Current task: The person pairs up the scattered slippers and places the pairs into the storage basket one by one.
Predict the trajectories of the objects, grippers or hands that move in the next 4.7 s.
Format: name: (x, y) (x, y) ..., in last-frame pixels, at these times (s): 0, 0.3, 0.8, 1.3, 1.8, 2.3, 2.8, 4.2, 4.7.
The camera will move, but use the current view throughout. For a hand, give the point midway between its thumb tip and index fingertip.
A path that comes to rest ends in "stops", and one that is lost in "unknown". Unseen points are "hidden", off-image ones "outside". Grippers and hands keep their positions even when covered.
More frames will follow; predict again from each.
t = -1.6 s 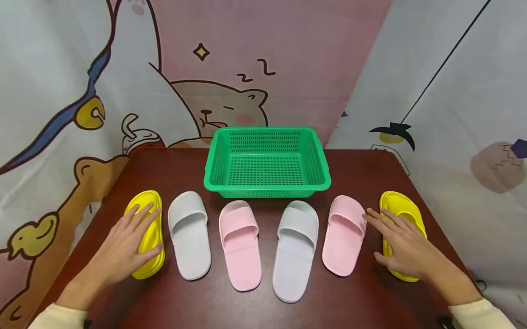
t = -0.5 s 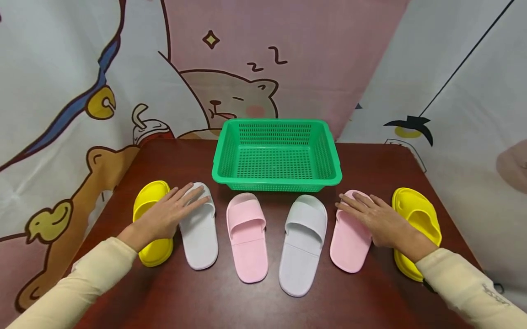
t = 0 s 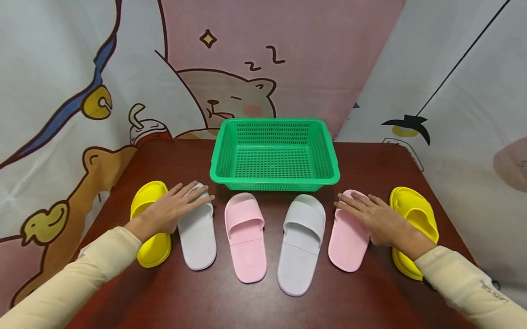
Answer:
pink slipper: (245, 238) (245, 238) (245, 238) (245, 238) (249, 237) (257, 240) (262, 235) (270, 231) (268, 232)
pink slipper: (350, 231) (350, 231) (350, 231) (350, 231) (352, 229) (344, 230) (328, 231) (301, 230) (294, 230)
left hand: (199, 211) (222, 219) (249, 220) (250, 221) (250, 218) (255, 226) (257, 225) (274, 226) (277, 228)
right hand: (361, 220) (359, 220) (360, 220) (361, 218) (362, 221) (360, 227) (350, 229) (311, 230) (301, 230)

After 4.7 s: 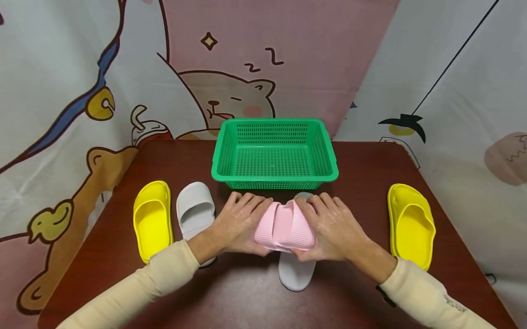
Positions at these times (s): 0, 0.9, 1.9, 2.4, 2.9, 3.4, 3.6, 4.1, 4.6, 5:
pink slipper: (268, 228) (273, 227) (266, 232) (261, 214) (262, 193) (262, 176) (262, 168) (262, 154) (264, 158) (266, 165)
pink slipper: (294, 226) (294, 225) (286, 229) (282, 209) (283, 189) (282, 171) (281, 163) (280, 150) (279, 155) (281, 164)
left hand: (277, 224) (282, 226) (272, 231) (269, 213) (269, 193) (269, 176) (268, 168) (270, 155) (271, 160) (272, 166)
right hand: (301, 225) (299, 223) (335, 165) stops

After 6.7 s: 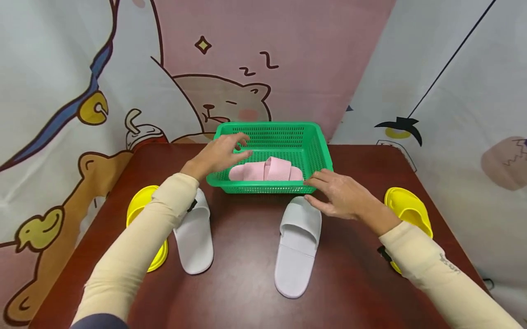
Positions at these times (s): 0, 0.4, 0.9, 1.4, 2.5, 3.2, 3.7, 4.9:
white slipper: (194, 232) (194, 232) (194, 232) (194, 232) (194, 232) (197, 228) (205, 236) (226, 228)
white slipper: (298, 246) (298, 246) (298, 246) (298, 246) (298, 246) (295, 245) (291, 244) (283, 228)
left hand: (257, 148) (243, 161) (212, 227) (193, 213) (197, 212) (196, 217) (203, 224) (214, 224)
right hand: (312, 194) (304, 212) (305, 222) (308, 225) (304, 223) (307, 228) (311, 231) (305, 227)

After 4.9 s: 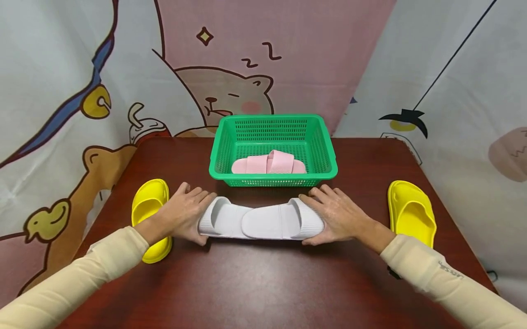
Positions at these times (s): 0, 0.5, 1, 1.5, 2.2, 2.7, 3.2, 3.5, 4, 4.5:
white slipper: (229, 221) (231, 217) (234, 219) (243, 220) (256, 221) (261, 228) (265, 228) (263, 225) (260, 224) (257, 221)
white slipper: (286, 221) (280, 217) (276, 217) (276, 217) (279, 219) (281, 224) (284, 224) (284, 220) stops
left hand: (217, 217) (231, 218) (239, 219) (248, 218) (259, 220) (265, 228) (270, 226) (267, 225) (265, 224) (262, 222)
right hand: (308, 221) (301, 219) (295, 218) (292, 217) (289, 218) (288, 225) (288, 223) (289, 222) (288, 219) (286, 214)

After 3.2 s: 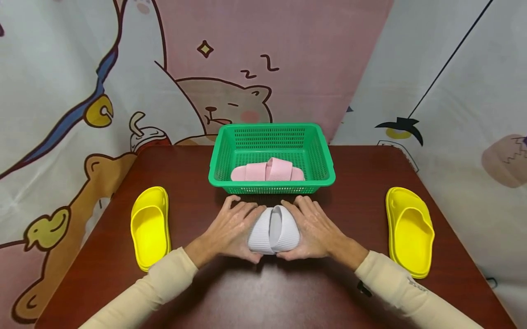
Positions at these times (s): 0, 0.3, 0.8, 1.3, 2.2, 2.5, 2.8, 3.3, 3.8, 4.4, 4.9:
white slipper: (263, 233) (261, 231) (259, 229) (256, 227) (252, 226) (248, 220) (243, 200) (252, 176) (250, 156) (254, 143) (259, 144)
white slipper: (282, 229) (283, 226) (282, 225) (280, 222) (276, 219) (271, 211) (267, 191) (276, 169) (271, 148) (273, 137) (275, 139)
left hand: (268, 232) (265, 231) (263, 229) (261, 228) (256, 225) (251, 218) (247, 199) (255, 174) (255, 155) (260, 145) (263, 146)
right hand: (286, 229) (287, 227) (286, 225) (284, 220) (332, 170) (331, 171) stops

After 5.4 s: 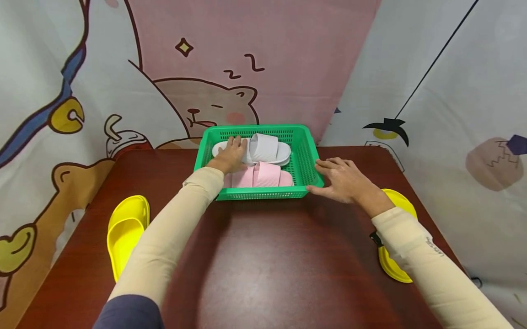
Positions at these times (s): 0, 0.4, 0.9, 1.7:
right hand: (318, 177) (319, 177) (317, 176) (345, 173)

